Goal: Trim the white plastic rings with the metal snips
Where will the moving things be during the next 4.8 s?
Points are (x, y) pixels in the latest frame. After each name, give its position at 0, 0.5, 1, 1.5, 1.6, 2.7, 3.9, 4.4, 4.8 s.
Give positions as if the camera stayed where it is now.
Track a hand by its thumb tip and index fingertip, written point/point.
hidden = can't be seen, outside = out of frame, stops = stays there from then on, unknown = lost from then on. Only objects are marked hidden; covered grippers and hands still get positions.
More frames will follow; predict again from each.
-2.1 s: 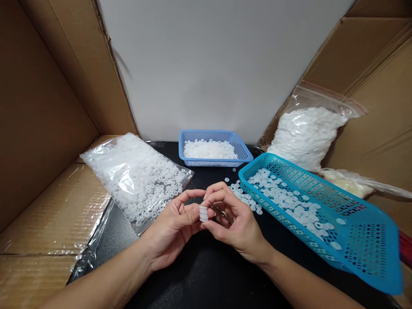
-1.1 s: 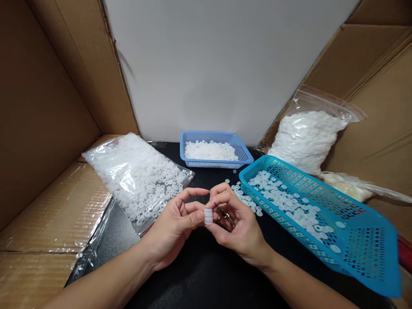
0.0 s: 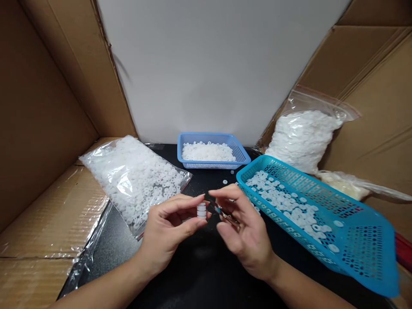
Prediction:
metal snips: (223, 214) (214, 209) (212, 209) (212, 210) (212, 210) (213, 214) (225, 214) (232, 208) (238, 203)
stack of white plastic rings: (202, 210) (198, 204) (201, 209) (201, 209) (201, 209) (203, 213) (204, 220) (207, 218) (208, 219)
left hand: (206, 221)/(204, 199) (204, 211)/(201, 196) (208, 216)/(203, 201) (208, 216)/(202, 200) (208, 216)/(202, 200) (208, 220)/(207, 205) (211, 229)/(211, 217) (211, 231)/(211, 200) (210, 229)/(214, 212)
right hand: (217, 214)/(211, 196) (224, 211)/(210, 198) (222, 214)/(208, 200) (221, 214)/(207, 200) (221, 215)/(207, 201) (227, 216)/(209, 207) (231, 218)/(212, 214) (235, 193)/(223, 173) (226, 196)/(230, 204)

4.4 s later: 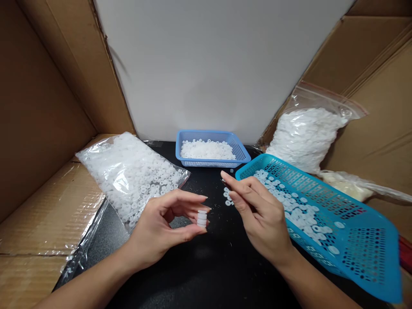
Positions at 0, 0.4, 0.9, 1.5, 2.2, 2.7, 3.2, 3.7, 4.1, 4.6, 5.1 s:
metal snips: (229, 208) (235, 203) (239, 204) (229, 213) (227, 211) (227, 205) (223, 205) (220, 205) (220, 208) (225, 205) (226, 203)
stack of white plastic rings: (202, 219) (202, 219) (203, 217) (204, 217) (205, 223) (202, 218) (205, 223) (206, 222) (202, 218) (201, 217) (198, 207)
left hand: (205, 232)/(206, 200) (205, 230)/(209, 213) (206, 229)/(201, 194) (204, 225)/(202, 189) (209, 229)/(215, 212) (209, 229)/(205, 216) (213, 231)/(207, 218) (211, 230)/(212, 215) (209, 224)/(208, 213) (211, 225)/(206, 217) (202, 210)/(203, 204)
right hand: (232, 193)/(220, 172) (223, 196)/(227, 204) (224, 198)/(225, 208) (205, 218)/(209, 212) (206, 223)/(210, 217) (209, 206)/(209, 212) (206, 219)/(207, 213) (207, 216)/(207, 210) (203, 225)/(206, 212) (203, 217)/(201, 212) (207, 204)/(204, 201)

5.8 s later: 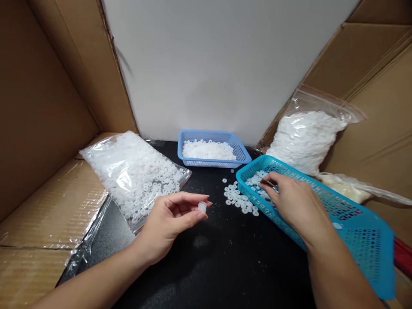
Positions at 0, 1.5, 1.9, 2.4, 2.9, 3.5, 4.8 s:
metal snips: (269, 183) (228, 211) (217, 208) (211, 208) (210, 211) hidden (220, 203)
stack of white plastic rings: (202, 207) (212, 223) (201, 209) (200, 207) (202, 211) (203, 210) (206, 218)
left hand: (207, 214)/(207, 197) (214, 227)/(211, 200) (204, 212)/(196, 184) (204, 213)/(192, 189) (206, 216)/(194, 193) (207, 215)/(197, 191) (205, 221)/(207, 183)
right hand: (258, 183)/(262, 184) (216, 221)/(204, 203) (223, 214)/(217, 193) (220, 212)/(211, 193) (220, 214)/(206, 195) (229, 198)/(216, 184) (207, 216)/(209, 208)

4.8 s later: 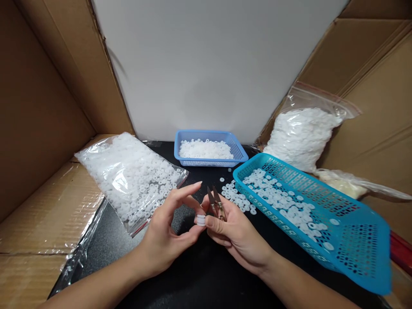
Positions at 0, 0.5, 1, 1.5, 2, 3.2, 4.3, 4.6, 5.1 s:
metal snips: (216, 204) (214, 202) (215, 203) (216, 204) (218, 204) (184, 204) (181, 223) (177, 223) (219, 204)
stack of white plastic rings: (201, 220) (203, 221) (202, 221) (202, 222) (199, 216) hidden hidden hidden (197, 210)
left hand: (200, 223)/(201, 185) (201, 224)/(203, 187) (199, 225)/(197, 181) (198, 225)/(196, 182) (196, 216)/(195, 175) (161, 206)/(167, 207) (167, 183)/(167, 181) (173, 187)/(172, 184) (199, 209)/(200, 194)
right hand: (201, 217)/(204, 210) (204, 215)/(202, 203) (202, 215)/(197, 203) (201, 211)/(197, 203) (196, 216)/(201, 210) (179, 209)/(174, 209) (181, 224)/(169, 220) (183, 221)/(173, 219) (197, 210)/(200, 209)

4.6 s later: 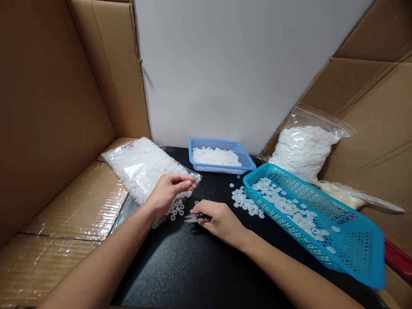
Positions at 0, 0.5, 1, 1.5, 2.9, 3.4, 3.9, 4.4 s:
metal snips: (198, 218) (240, 199) (238, 207) (240, 212) (229, 201) (228, 202) stops
left hand: (199, 184)/(195, 182) (226, 201)/(220, 192) (224, 200)/(226, 190) (226, 203)/(226, 191) (226, 198)/(224, 196) (226, 198)/(224, 198) (227, 200)/(223, 202) (227, 201)/(224, 203)
right hand: (202, 216)/(194, 214) (222, 203)/(223, 204) (219, 210)/(221, 202) (219, 211)/(221, 202) (236, 203)/(228, 187) (236, 204)/(226, 193) (238, 204)/(225, 195) (241, 204)/(227, 196)

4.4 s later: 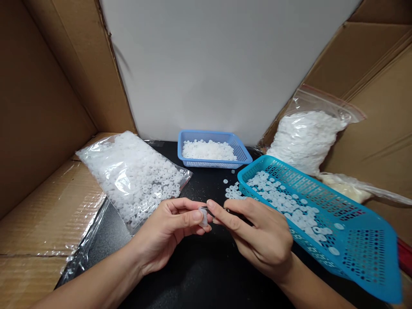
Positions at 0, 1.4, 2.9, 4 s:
metal snips: (211, 214) (212, 214) (240, 199) (233, 213)
left hand: (209, 213)/(207, 213) (208, 210)/(206, 206) (210, 213)/(207, 204) (211, 218)/(202, 206)
right hand: (228, 212)/(210, 204) (226, 211)/(208, 202) (222, 193)/(221, 194) (216, 219)/(208, 189)

